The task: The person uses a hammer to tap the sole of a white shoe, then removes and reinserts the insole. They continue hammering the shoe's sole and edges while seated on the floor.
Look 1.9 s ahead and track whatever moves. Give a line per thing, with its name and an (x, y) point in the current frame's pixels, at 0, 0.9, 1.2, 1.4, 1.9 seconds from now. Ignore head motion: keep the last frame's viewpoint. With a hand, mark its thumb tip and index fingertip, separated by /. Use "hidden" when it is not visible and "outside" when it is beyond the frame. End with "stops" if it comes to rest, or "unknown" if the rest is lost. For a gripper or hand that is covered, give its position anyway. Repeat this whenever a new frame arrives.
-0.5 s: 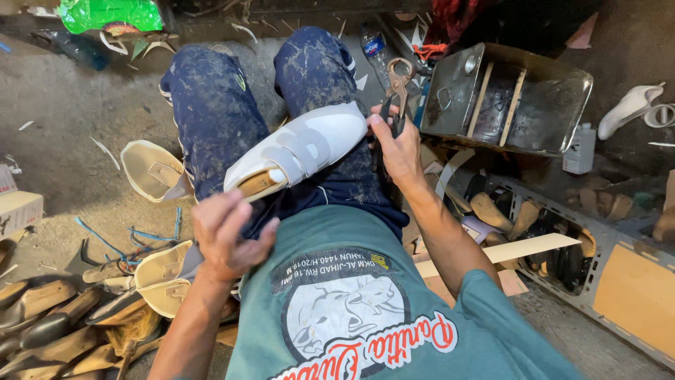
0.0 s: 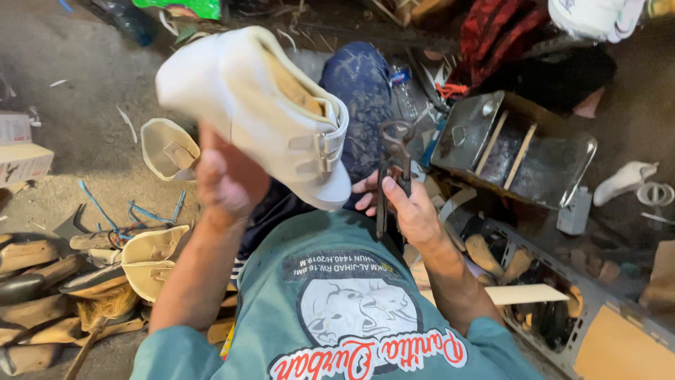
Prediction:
white velcro-strap shoe: (264, 114) (295, 117) (293, 116) (294, 115) (298, 118)
metal pincers with black handles: (394, 164) (393, 137) stops
left hand: (219, 150)/(208, 77) (252, 96)/(300, 83) (250, 96)/(299, 86) (250, 96)/(298, 85) (253, 94)/(293, 80)
right hand: (383, 179)/(367, 183) (386, 139)/(372, 146) stops

